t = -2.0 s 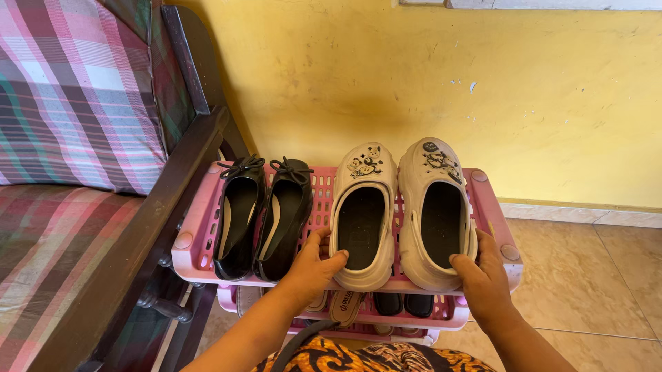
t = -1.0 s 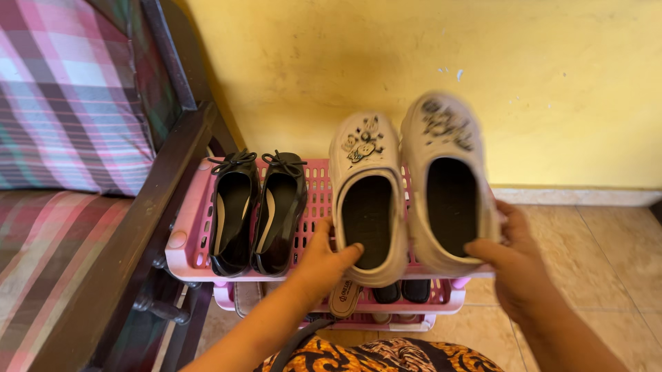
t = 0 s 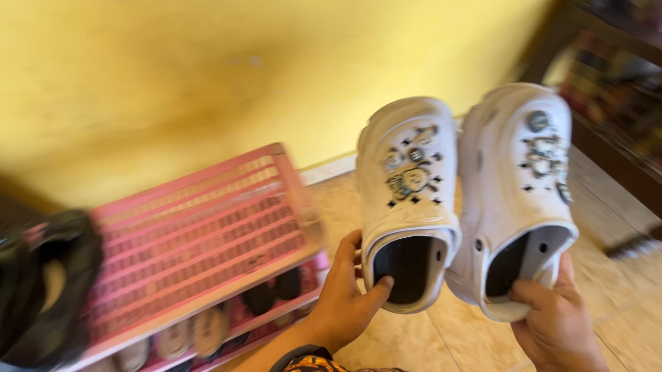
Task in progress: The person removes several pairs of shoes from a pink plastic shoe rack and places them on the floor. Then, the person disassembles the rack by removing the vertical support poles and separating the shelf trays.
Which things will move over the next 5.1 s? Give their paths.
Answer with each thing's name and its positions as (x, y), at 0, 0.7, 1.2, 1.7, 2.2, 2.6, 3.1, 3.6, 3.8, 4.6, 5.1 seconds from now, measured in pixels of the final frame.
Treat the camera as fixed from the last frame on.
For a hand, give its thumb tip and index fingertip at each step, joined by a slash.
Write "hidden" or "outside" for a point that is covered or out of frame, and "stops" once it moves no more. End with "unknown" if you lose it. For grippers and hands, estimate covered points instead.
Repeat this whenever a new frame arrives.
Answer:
white clog with charms (left foot): (409, 202) (425, 297) (400, 296) (388, 301) stops
white clog with charms (right foot): (514, 198) (469, 308) (437, 303) (431, 300) stops
black ballet flat with bow (left foot): (12, 284) (12, 284) (12, 284) (12, 284) (12, 284) (12, 284) outside (18, 280) (105, 233) (511, 313) (475, 344)
black ballet flat with bow (right foot): (62, 289) (62, 289) (62, 289) (62, 289) (62, 289) (62, 289) (48, 296) (100, 257) (179, 211) (538, 339) (502, 368)
left hand: (390, 281)/(369, 232) (421, 303)/(404, 303) (398, 309)/(393, 308) (400, 339)/(389, 321) outside outside outside (20, 311)/(15, 284) (119, 278)/(99, 243) (529, 347)/(498, 310) (466, 364)/(466, 346)
right hand: (512, 290)/(534, 228) (482, 333)/(493, 329) (446, 329)/(455, 323) (442, 343)/(450, 335) outside (138, 352)/(136, 346) (43, 293)/(82, 276) (101, 281)/(133, 235) (191, 245)/(206, 205) (547, 362)/(542, 351) outside

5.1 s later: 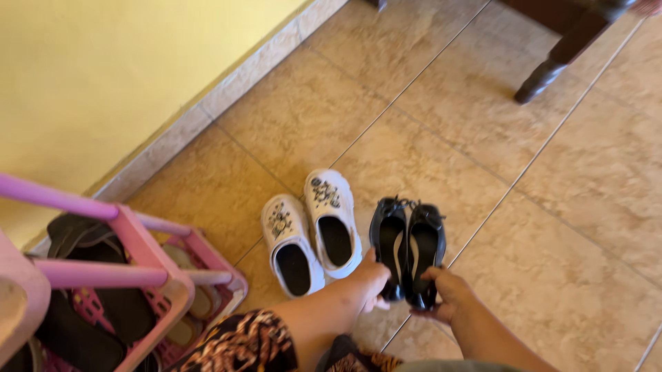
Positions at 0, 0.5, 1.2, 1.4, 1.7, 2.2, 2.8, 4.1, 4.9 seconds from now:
black ballet flat with bow (left foot): (390, 246) (381, 262) stops
black ballet flat with bow (right foot): (425, 254) (411, 248) (418, 280) stops
grey slide with tan printed insole (left foot): outside outside outside outside outside outside outside (455, 324) hidden
grey slide with tan printed insole (right foot): outside outside outside outside outside outside outside (502, 358) hidden
left hand: (386, 272)/(384, 250) (373, 295)/(372, 270) outside outside outside outside outside outside/(429, 342) outside
right hand: (422, 275)/(424, 268) (412, 284)/(426, 267) outside outside outside outside outside outside outside/(137, 370)

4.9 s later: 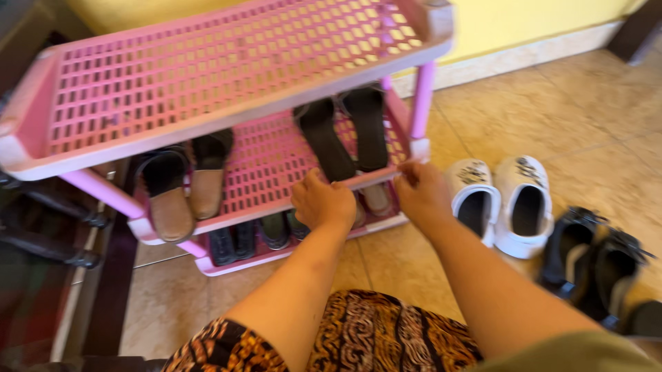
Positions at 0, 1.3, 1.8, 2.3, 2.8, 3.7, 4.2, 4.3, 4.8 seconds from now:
flat black slide sandal (left foot): (325, 139) (382, 236) (462, 286) (453, 248) (468, 222) (461, 220) stops
flat black slide sandal (right foot): (367, 128) (445, 247) (522, 303) (506, 265) (509, 238) (503, 235) stops
black bow slide with brown insole (left foot): (167, 193) (167, 193) (167, 193) (167, 193) (167, 193) (167, 193) (174, 191) (175, 193) (208, 188)
black bow slide with brown insole (right foot): (209, 174) (209, 174) (209, 174) (209, 174) (209, 174) (209, 174) (205, 174) (208, 175) (236, 169)
left hand: (334, 184)/(314, 172) (411, 305)/(394, 273) (475, 312)/(477, 312) (447, 282)/(450, 271) (455, 258)/(448, 236) (220, 219)/(205, 207) (184, 210)/(162, 209) (186, 214)/(166, 211) (215, 212)/(214, 208)
right hand: (398, 178)/(404, 170) (477, 300)/(459, 265) (537, 324)/(521, 320) (505, 292)/(505, 288) (499, 270)/(509, 270) (272, 214)/(273, 206) (217, 187)/(232, 193) (215, 186)/(227, 189) (247, 189)/(245, 181)

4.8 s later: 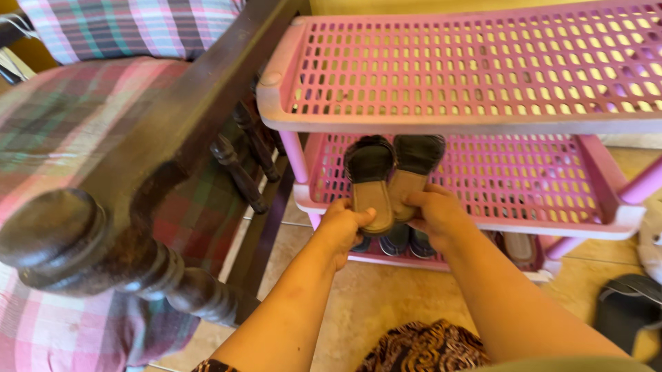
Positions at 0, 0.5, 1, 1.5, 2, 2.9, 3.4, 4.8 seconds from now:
black bow slide with brown insole (left foot): (370, 184) (518, 277) outside outside outside hidden hidden outside
black bow slide with brown insole (right foot): (413, 176) (607, 288) outside outside outside hidden hidden hidden
small beige sandal (left foot): (489, 241) (489, 241) (489, 241) (489, 241) (489, 241) (489, 241) (483, 241) (634, 297)
small beige sandal (right foot): (518, 247) (518, 247) (518, 247) (518, 247) (518, 247) (518, 247) (516, 241) outside
left hand: (372, 210)/(364, 203) (519, 326)/(498, 291) outside outside outside (538, 318)/(534, 304) (472, 243)/(452, 232) (630, 329)/(603, 307)
right hand: (408, 196)/(405, 187) (575, 324)/(568, 293) outside outside outside (586, 341)/(583, 335) (512, 235)/(514, 229) outside

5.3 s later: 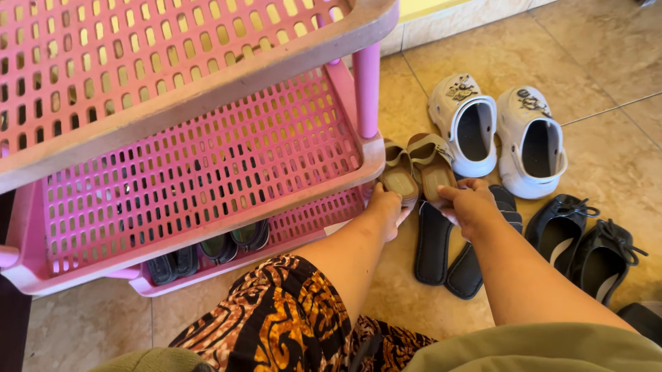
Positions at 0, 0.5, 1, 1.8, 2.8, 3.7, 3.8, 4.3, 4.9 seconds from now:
small beige sandal (left foot): (396, 174) (404, 191) stops
dark slip-on with green insole (left foot): (217, 248) (217, 248) (218, 237) (245, 261) (447, 275) hidden hidden hidden (460, 270)
dark slip-on with green insole (right foot): (249, 236) (249, 236) (242, 231) (290, 257) (493, 308) hidden hidden hidden hidden
black buckle sandal (right foot): (186, 260) (186, 260) (186, 260) (186, 260) (186, 260) (186, 260) (186, 260) (172, 257) (188, 256)
left hand: (399, 196)/(391, 180) (331, 229)/(327, 218) (218, 245)/(203, 252) (252, 277)/(239, 280) (429, 303)/(402, 279) (170, 276)/(164, 269) (155, 275)/(150, 265) (163, 249)/(154, 254) (189, 263)/(191, 270)
right hand: (441, 187)/(455, 184) (376, 215)/(379, 211) (253, 254)/(251, 222) (287, 266)/(310, 263) (445, 330)/(475, 341) (236, 281)/(241, 268) (218, 277)/(226, 256) (186, 249)/(200, 237) (217, 259)/(213, 252)

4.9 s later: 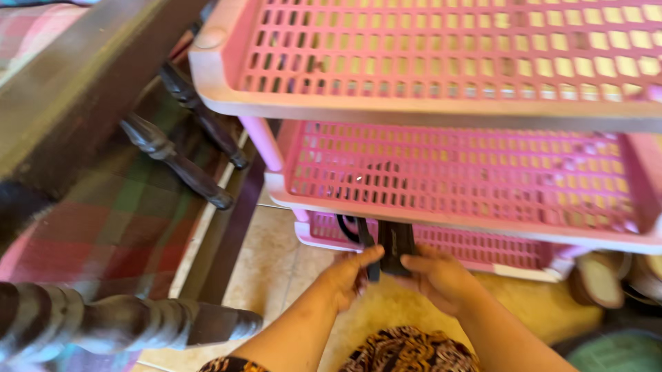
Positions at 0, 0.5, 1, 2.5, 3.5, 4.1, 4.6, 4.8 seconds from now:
black buckle sandal (left foot): (361, 243) outside outside outside hidden hidden hidden hidden
black buckle sandal (right foot): (396, 247) outside outside outside hidden hidden hidden hidden
pink plastic shoe rack: (450, 145) (450, 145) (450, 145) (450, 145) (492, 147) (512, 170) (529, 190) (539, 194)
left hand: (378, 249)/(370, 255) outside outside outside (348, 198)/(354, 196) (474, 314)/(481, 290) (457, 357)/(469, 340) (433, 335)/(437, 315)
right hand: (407, 258)/(397, 249) outside outside outside (494, 223)/(484, 222) (574, 209)/(582, 203) (503, 267)/(502, 259) (548, 263)/(545, 257)

